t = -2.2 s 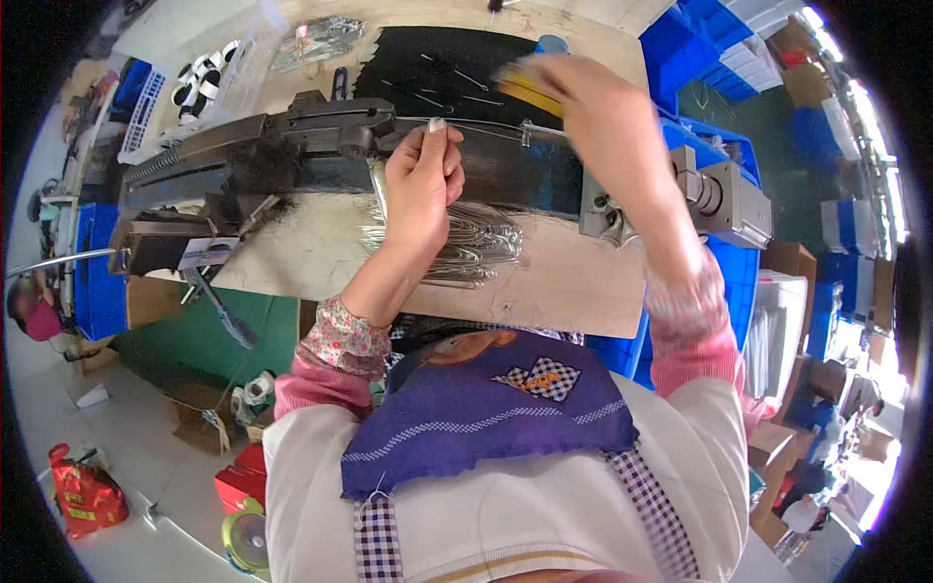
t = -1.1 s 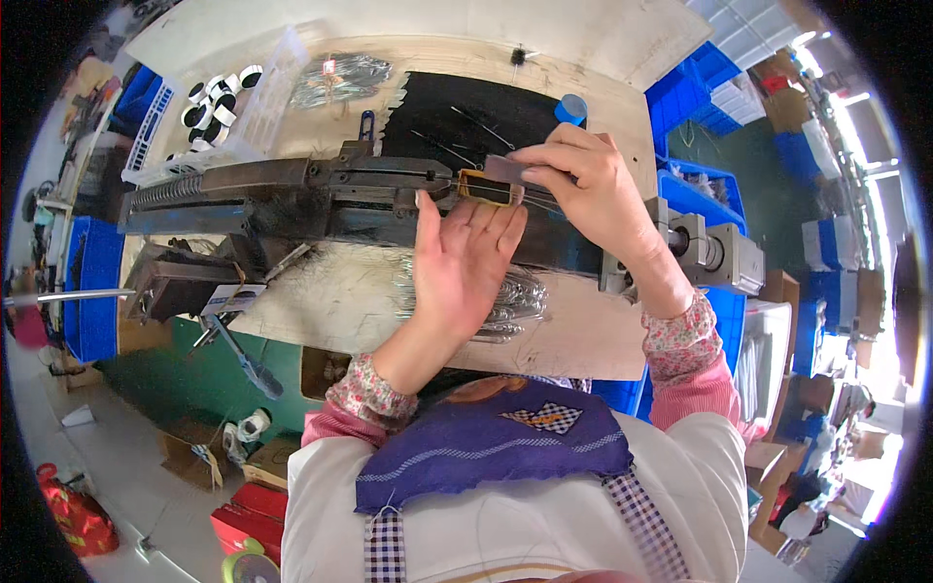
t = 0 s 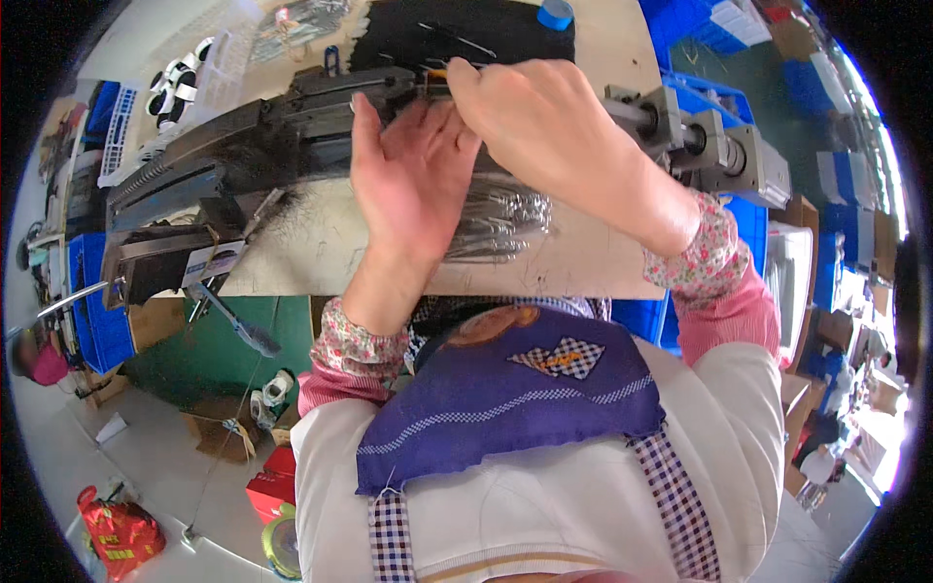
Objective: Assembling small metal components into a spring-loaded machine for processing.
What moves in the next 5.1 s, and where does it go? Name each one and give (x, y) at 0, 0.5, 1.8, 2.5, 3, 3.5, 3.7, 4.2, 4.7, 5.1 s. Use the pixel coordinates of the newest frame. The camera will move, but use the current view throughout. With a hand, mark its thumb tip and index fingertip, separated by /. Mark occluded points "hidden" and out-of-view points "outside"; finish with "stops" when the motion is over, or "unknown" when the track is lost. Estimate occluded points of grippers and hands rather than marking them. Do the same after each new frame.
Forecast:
yellow bristle holder: (436, 77) (498, 126) (477, 150) (477, 150) (477, 150) (477, 150) (477, 150) (477, 150) (477, 150) (478, 134)
flat metal blade: (505, 194) (519, 251) (607, 100) (488, 72) (493, 87) (517, 66) (500, 80) (446, 76) (422, 97) (519, 91)
pale clamp handle: (307, 180) (307, 180) (307, 180) (307, 180) (307, 180) (307, 180) (307, 180) (307, 180) (408, 169) (414, 172)
U-shaped brush wire: (500, 92) (500, 92) (500, 92) (459, 34) hidden hidden hidden hidden hidden hidden
U-shaped brush wire: hidden hidden hidden (386, 247) (467, 91) (511, 79) (500, 93) (425, 72) (441, 85) (457, 97)
left hand: (359, 97)/(443, 104) (471, 118)/(484, 117) (407, 223)/(425, 228) (381, 257)/(399, 249) (461, 103)/(448, 109) (513, 114)/(502, 105) (475, 105)/(461, 100) (429, 188)/(431, 179) (438, 169)/(432, 167) (255, 211)/(289, 212)
right hand: (490, 110)/(481, 84) (537, 245)/(527, 231) (597, 108)/(576, 79) (525, 80)/(518, 71) (506, 94)/(503, 78) (518, 91)/(512, 72) (507, 99)/(505, 87) (443, 86)/(440, 76) (443, 96)/(429, 92) (495, 125)/(493, 117)

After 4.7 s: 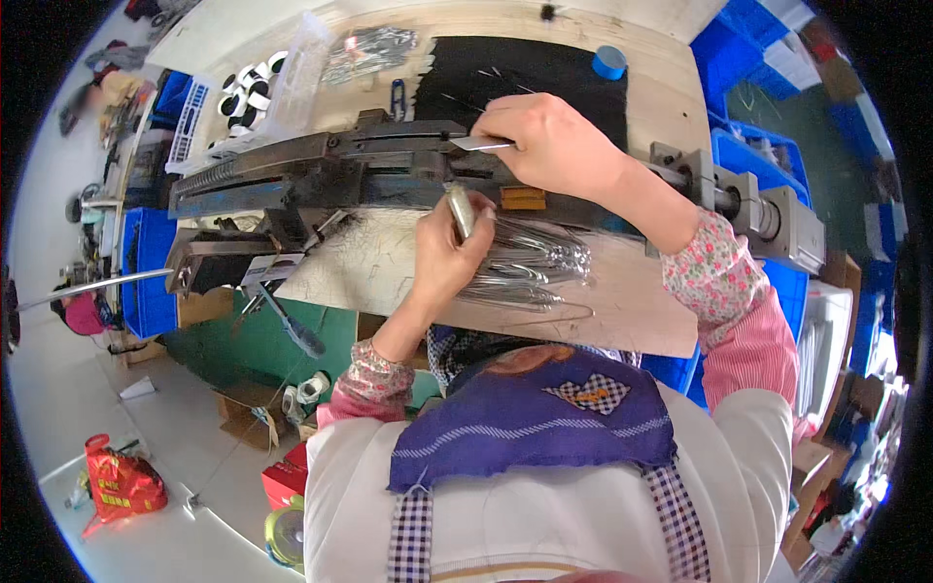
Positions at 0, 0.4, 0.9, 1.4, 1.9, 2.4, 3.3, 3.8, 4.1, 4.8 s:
yellow bristle holder: (523, 198) (533, 179) (659, 194) (513, 139) (523, 137) (509, 141) (508, 145) (491, 135) (509, 149) (558, 202)
flat metal blade: (481, 143) (568, 148) (693, 175) (520, 114) (544, 83) (522, 130) (518, 120) (603, 186) (643, 225) (705, 301)
pale clamp handle: (461, 211) (477, 222) stops
blue-handled lever: (303, 338) (303, 338) (303, 338) (303, 338) (303, 338) (303, 338) (303, 338) (303, 338) (303, 338) (264, 299)
U-shaped brush wire: (490, 150) (501, 165) stops
tuft of black bristles: hidden (326, 220) (595, 161) (523, 137) (523, 139) (504, 143) (506, 145) (512, 147) (516, 148) (525, 150)
left hand: (490, 211)/(486, 208) (318, 220)/(350, 226) (601, 177)/(604, 202) (523, 147)/(541, 164) (471, 133)/(561, 132) (442, 151)/(528, 136) (445, 141)/(526, 133) (411, 143)/(492, 146) (439, 135)/(504, 140) (298, 312)/(249, 302)
right hand: (500, 144)/(488, 138) (550, 172)/(549, 164) (671, 173)/(677, 168) (538, 133)/(524, 121) (560, 100)/(541, 79) (548, 136)/(538, 125) (549, 121)/(535, 110) (533, 158)/(531, 131) (553, 181)/(537, 146) (683, 287)/(684, 283)

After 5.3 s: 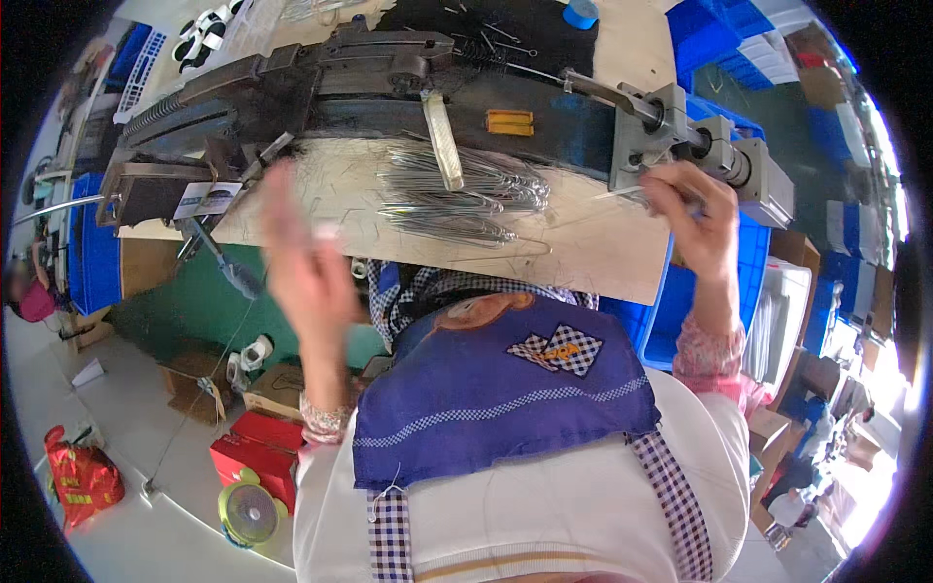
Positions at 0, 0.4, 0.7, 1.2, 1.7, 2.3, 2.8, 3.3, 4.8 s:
yellow bristle holder: (510, 122) (510, 122) (510, 122) (510, 122) (510, 122) (510, 122) (510, 111) (645, 123) (472, 52)
flat metal blade: (694, 208) (584, 79) (531, 77) (513, 68) (493, 58) (450, 52) (561, 68) (682, 114) (493, 11)
pale clamp handle: (443, 140) (443, 140) (443, 140) (443, 140) (443, 140) (404, 126) stops
U-shaped brush wire: (506, 63) (506, 63) (493, 36) (478, 9) hidden hidden hidden hidden hidden
U-shaped brush wire: hidden hidden (352, 54) (563, 120) (464, 50) (418, 45) (483, 56) stops
tuft of black bristles: hidden hidden hidden hidden hidden hidden (258, 155) (559, 80) (472, 52)
left hand: (329, 228)/(289, 178) (411, 182)/(429, 186) (435, 95)/(462, 122) (535, 141)/(534, 140) (426, 72)/(430, 62) (433, 125)/(439, 126) (259, 159)/(280, 158) (549, 89)/(553, 115) (407, 48)/(508, 48)
right hand: (648, 184)/(644, 179) (567, 86)/(563, 71) (553, 77)/(530, 57) (503, 33)/(508, 18) (498, 67)/(493, 54) (439, 60)/(440, 47) (519, 100)/(531, 95) (654, 106)/(665, 104) (498, 38)/(479, 25)

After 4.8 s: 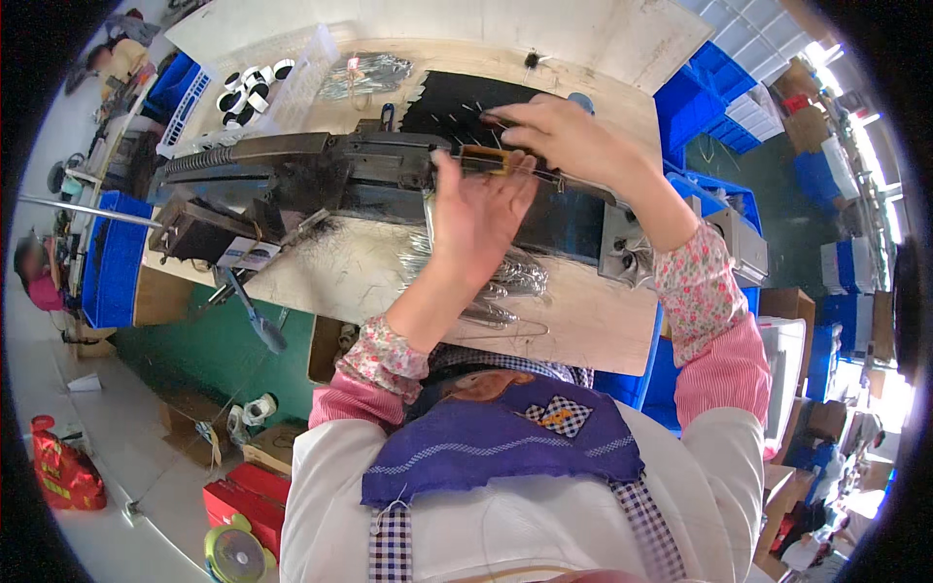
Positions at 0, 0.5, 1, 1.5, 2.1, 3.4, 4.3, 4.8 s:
yellow bristle holder: (485, 157) (471, 156) (466, 156) (499, 182) (525, 203) stops
flat metal blade: (503, 121) (489, 151) (514, 226) (533, 292) (592, 330) (527, 189) (502, 157) (464, 157)
pale clamp handle: (430, 217) (430, 217) (430, 217) (430, 217) (430, 217) (356, 186) (322, 221) (431, 222)
blue-handled lever: (267, 332) (267, 332) (267, 332) (267, 332) (230, 341) (264, 334) stops
U-shaped brush wire: hidden hidden hidden hidden hidden hidden (458, 151) (481, 158)
left hand: (435, 151)/(514, 153) (414, 161)/(489, 155) (409, 156)/(478, 156) (480, 177)/(487, 177) (238, 340)/(199, 323) (306, 191)/(317, 183) (411, 164)/(429, 149) (462, 222)/(456, 221)
right hand: (507, 146)/(492, 132) (510, 159)/(503, 147) (510, 182)/(514, 168) (545, 298)/(543, 279) (581, 340)/(582, 320) (555, 190)/(537, 174) (497, 163)/(488, 150) (463, 164)/(461, 152)

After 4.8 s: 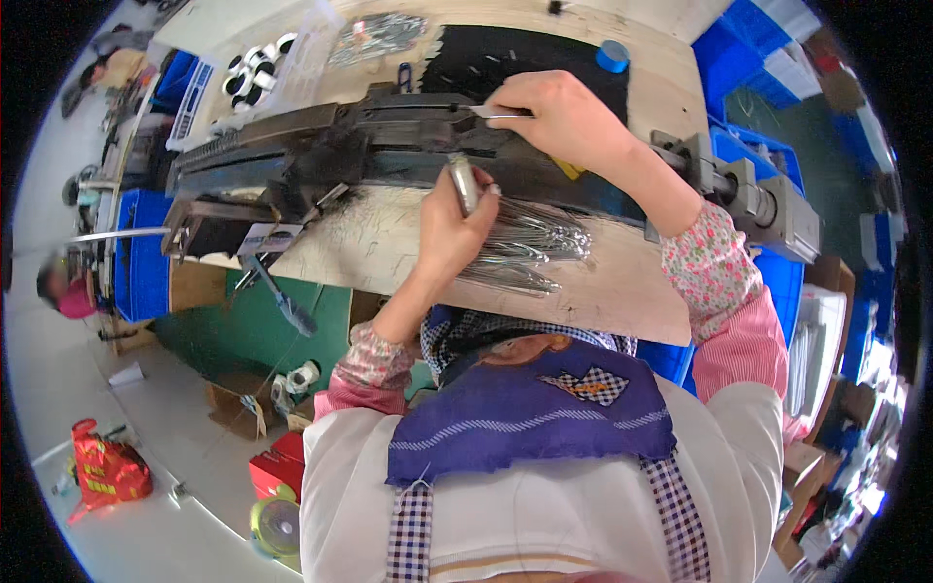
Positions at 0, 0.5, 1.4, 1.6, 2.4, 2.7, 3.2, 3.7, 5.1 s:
yellow bristle holder: (570, 169) (573, 154) (613, 228) (573, 232) (603, 248) (601, 247) (608, 247) (608, 260) (583, 274)
flat metal blade: (497, 112) (551, 143) (643, 212) (604, 213) (632, 230) (631, 226) (633, 227) (633, 241) (603, 252)
blue-handled lever: (296, 316) (296, 316) (296, 316) (296, 316) (245, 334) (273, 330) stops
U-shaped brush wire: (515, 115) (539, 123) stops
left hand: (500, 183)/(493, 182) (319, 199)/(346, 199) (365, 305)/(354, 313) (325, 303)/(276, 313) (264, 337)/(229, 336) (324, 297)/(288, 295) (310, 215)/(332, 216) (329, 307)/(319, 310) (102, 291)/(103, 244)
right hand: (496, 120)/(492, 107) (581, 147)/(592, 139) (613, 208)/(617, 206) (576, 211)/(581, 207) (603, 228)/(606, 231) (598, 222)/(602, 225) (608, 223)/(605, 230) (609, 237)/(609, 245) (579, 253)/(586, 261)

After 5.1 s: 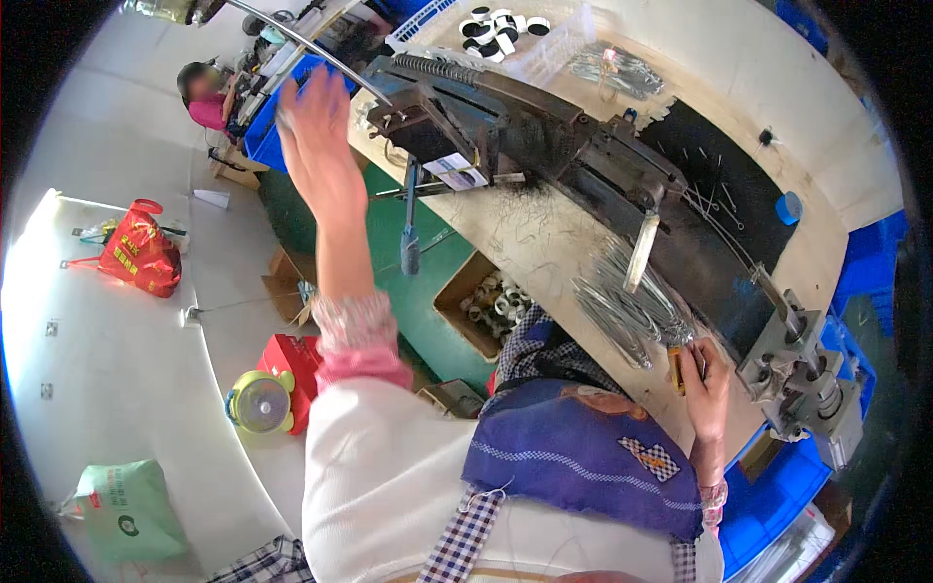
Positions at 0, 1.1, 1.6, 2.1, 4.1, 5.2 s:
yellow bristle holder: (676, 369) (679, 370) (683, 374) (679, 376) (704, 217) (699, 202)
flat metal blade: (700, 361) (702, 364) (707, 368) (704, 372) (722, 211) hidden
blue-handled lever: (410, 252) (376, 238) (434, 247) stops
tuft of black bristles: hidden hidden hidden (505, 180) (702, 217) hidden
left hand: (283, 108)/(304, 74) (383, 241)/(346, 214) (478, 230)/(447, 206) (504, 183)/(518, 191) (653, 188)/(711, 221) (664, 165)/(705, 199)
right hand: (683, 350)/(683, 360) (686, 351)/(686, 359) (691, 354)/(690, 361) (692, 360)/(691, 366) (744, 234)/(738, 213) (724, 235)/(727, 215)

